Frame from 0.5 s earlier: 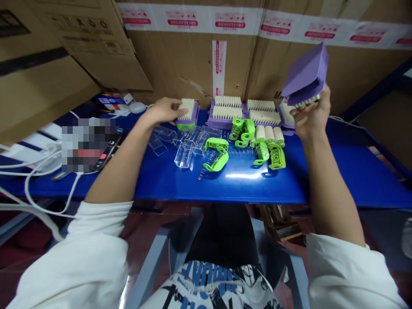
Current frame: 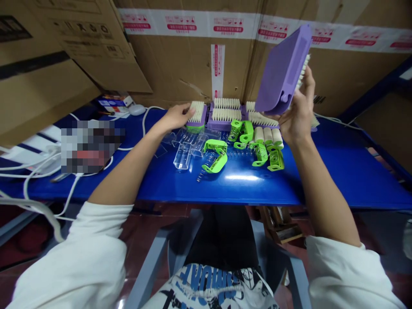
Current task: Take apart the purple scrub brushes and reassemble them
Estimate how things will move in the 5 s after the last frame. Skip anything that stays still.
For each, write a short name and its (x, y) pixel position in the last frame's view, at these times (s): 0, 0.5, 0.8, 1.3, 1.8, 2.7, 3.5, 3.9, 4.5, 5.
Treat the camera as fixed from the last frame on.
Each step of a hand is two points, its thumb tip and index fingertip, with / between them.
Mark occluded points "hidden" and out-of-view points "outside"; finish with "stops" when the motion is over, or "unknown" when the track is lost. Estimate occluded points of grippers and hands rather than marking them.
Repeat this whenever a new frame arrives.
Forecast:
purple scrub brush body: (285, 72) (222, 106) (203, 92) (205, 95) (201, 89) (199, 98) (206, 96) stops
green clip with spring: (246, 134) (246, 134) (246, 134) (246, 134) (248, 116) (262, 108) (261, 110) (255, 135) (271, 124) (273, 127)
green clip with spring: hidden hidden hidden hidden (238, 140) (231, 129) (224, 114) (225, 117) (200, 102) (222, 131)
green clip with spring: (234, 131) (234, 131) (234, 131) (234, 131) (236, 127) (242, 117) (233, 102) (237, 112) (279, 94) (269, 94)
left hand: (197, 107)/(190, 101) (220, 112)/(208, 78) (198, 100)/(193, 78) (194, 109)/(197, 86) (189, 106)/(195, 90) (195, 108)/(182, 93) (232, 122)/(229, 96) (230, 133)/(229, 105) (217, 116)/(209, 88) (225, 143)/(236, 121)
right hand: (289, 91)/(299, 61) (254, 108)/(255, 76) (267, 112)/(264, 106) (241, 138)/(237, 119) (241, 132)/(242, 110) (270, 99)/(269, 104) (266, 105)/(253, 98) (255, 119)/(241, 114) (278, 99)/(278, 97) (270, 103)/(265, 92)

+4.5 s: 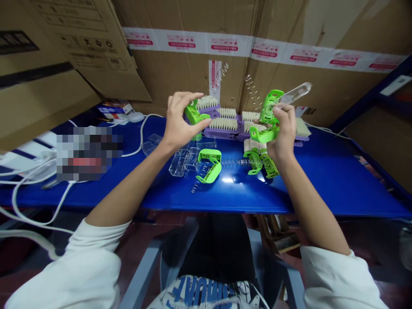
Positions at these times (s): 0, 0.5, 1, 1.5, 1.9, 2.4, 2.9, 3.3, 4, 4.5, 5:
purple scrub brush body: (207, 106) (207, 106) (207, 106) (207, 106) (207, 106) (202, 111) (203, 108) (198, 101) (207, 112) stops
green clip with spring: (264, 134) (266, 137) (275, 142) (274, 154) (285, 146) (276, 147) (296, 130) (286, 136) (280, 145) (285, 148) (271, 142)
green clip with spring: (195, 114) (217, 140) (210, 134) (221, 141) (217, 136) (221, 142) stops
green clip with spring: (270, 106) (261, 106) (261, 105) (246, 133) (261, 129) (244, 132) (244, 131) (239, 150) (239, 149) (233, 145) (236, 148)
left hand: (213, 125)/(206, 99) (221, 150)/(231, 129) (217, 144)/(224, 124) (226, 154)/(233, 122) (222, 147)/(227, 119) (212, 128)/(214, 104) (204, 117)/(195, 96) (202, 117)/(189, 96) (242, 138)/(252, 127) (245, 134)/(248, 126) (247, 135)/(245, 123)
right hand: (271, 111)/(271, 109) (263, 114)/(259, 103) (265, 130)/(259, 101) (260, 147)/(242, 128) (272, 138)/(257, 124) (264, 140)/(252, 124) (283, 119)/(278, 119) (275, 120)/(272, 118) (260, 127)/(258, 127) (261, 136)/(260, 135) (249, 135)/(252, 132)

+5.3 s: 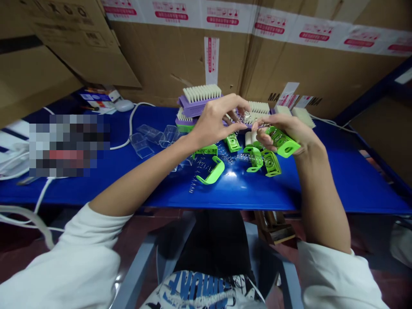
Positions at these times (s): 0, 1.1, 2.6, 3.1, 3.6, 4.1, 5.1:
purple scrub brush body: (201, 99) (201, 99) (201, 99) (201, 99) (201, 99) (208, 83) (232, 100)
green clip with spring: (283, 142) (264, 130) (269, 134) (270, 142) (290, 89) (305, 85) (274, 107)
left hand: (251, 130)/(247, 115) (242, 122)/(241, 105) (241, 126)/(230, 100) (252, 129)/(250, 103) (217, 118)/(204, 71) (203, 107)/(191, 74) (218, 125)/(213, 81)
right hand: (256, 118)/(251, 132) (239, 120)/(246, 123) (260, 98)/(266, 97) (255, 104)/(250, 119) (284, 96)/(284, 84) (300, 90)/(304, 63) (255, 128)/(260, 80)

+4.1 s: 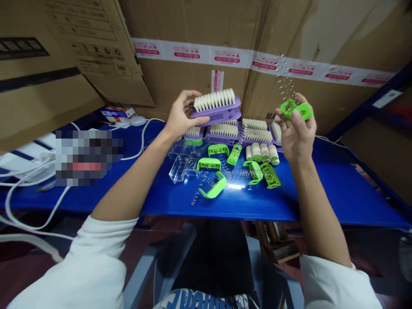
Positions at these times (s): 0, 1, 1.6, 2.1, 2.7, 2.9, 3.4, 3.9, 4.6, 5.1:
purple scrub brush body: (216, 107) (237, 123) (240, 126) (239, 125) (279, 99) (254, 113) (196, 107) (210, 118) (222, 136) (220, 131)
green clip with spring: (296, 110) (271, 127) (273, 134) (269, 139) (304, 119) (280, 130) (207, 133) hidden hidden hidden
white ribbed roller: (273, 154) (273, 154) (273, 154) (273, 154) (273, 154) (273, 154) (273, 154) (285, 113) (250, 134) (248, 123)
left hand: (210, 124)/(201, 97) (223, 140)/(220, 104) (234, 140)/(226, 105) (237, 138)/(225, 97) (205, 120)/(200, 111) (221, 138)/(222, 114) (200, 116)/(186, 87) (221, 139)/(208, 96) (228, 147)/(233, 113) (228, 144)/(226, 109)
right hand: (292, 114)/(294, 93) (256, 144)/(258, 105) (252, 142)/(263, 103) (250, 144)/(265, 96) (289, 120)/(294, 90) (264, 132)/(274, 98) (259, 138)/(261, 124) (274, 129)/(284, 103) (251, 153)/(249, 121) (250, 141)/(252, 120)

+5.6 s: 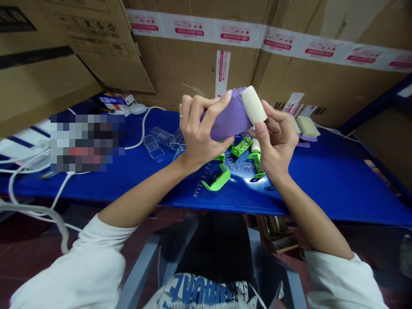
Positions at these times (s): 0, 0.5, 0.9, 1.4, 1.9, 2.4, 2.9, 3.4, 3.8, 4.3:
purple scrub brush body: (229, 116) (237, 123) (234, 141) (239, 140) (239, 151) (239, 153) (241, 155) (240, 158) (238, 157) (244, 159)
white ribbed roller: (254, 106) (270, 111) (249, 127) (245, 115) (244, 118) (240, 120) (241, 124) (249, 128) (249, 125) (243, 129)
left hand: (241, 140)/(227, 94) (252, 151)/(238, 101) (253, 142)/(263, 113) (248, 129)/(245, 106) (246, 126)/(255, 104) (251, 123)/(256, 111) (249, 127)/(256, 115) (252, 125)/(255, 121) (250, 122)/(252, 119) (254, 144)/(253, 129)
right hand: (256, 129)/(255, 104) (254, 130)/(268, 114) (238, 149)/(246, 119) (234, 141)/(260, 109) (228, 149)/(259, 116) (236, 146)/(263, 118) (234, 149)/(260, 124) (233, 152)/(258, 120) (231, 147)/(258, 124) (234, 145)/(252, 136)

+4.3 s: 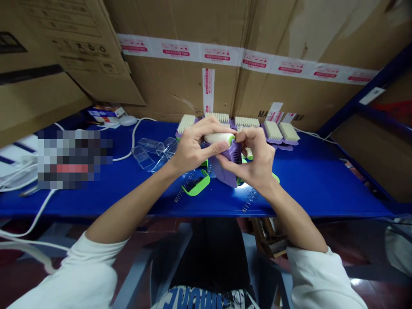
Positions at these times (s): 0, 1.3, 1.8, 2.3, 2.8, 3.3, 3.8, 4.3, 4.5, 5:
purple scrub brush body: (227, 164) (218, 143) (222, 142) (216, 131) (207, 124) (237, 128) (287, 97) (248, 119) (239, 126) (232, 137)
white ribbed roller: (220, 138) (247, 134) (248, 131) (236, 109) (204, 84) (233, 75) (305, 46) (223, 96) (209, 110) (199, 125)
clear plastic cap: hidden hidden (165, 146) (165, 146) (165, 146) (165, 146) (168, 144) (175, 109) (189, 115) (191, 129)
left hand: (233, 150)/(233, 137) (230, 157)/(235, 127) (228, 159)/(234, 122) (223, 147)/(220, 108) (202, 122)/(203, 97) (216, 111)/(229, 91) (162, 155)/(177, 135) (162, 136)/(172, 91) (188, 137)/(196, 94) (192, 155)/(200, 110)
right hand: (217, 152)/(232, 143) (250, 143)/(238, 129) (268, 141)/(246, 127) (254, 142)/(237, 130) (249, 139)/(244, 114) (240, 161)/(225, 120) (282, 126)/(273, 91) (238, 151)/(260, 99) (235, 150)/(250, 107) (227, 162)/(232, 119)

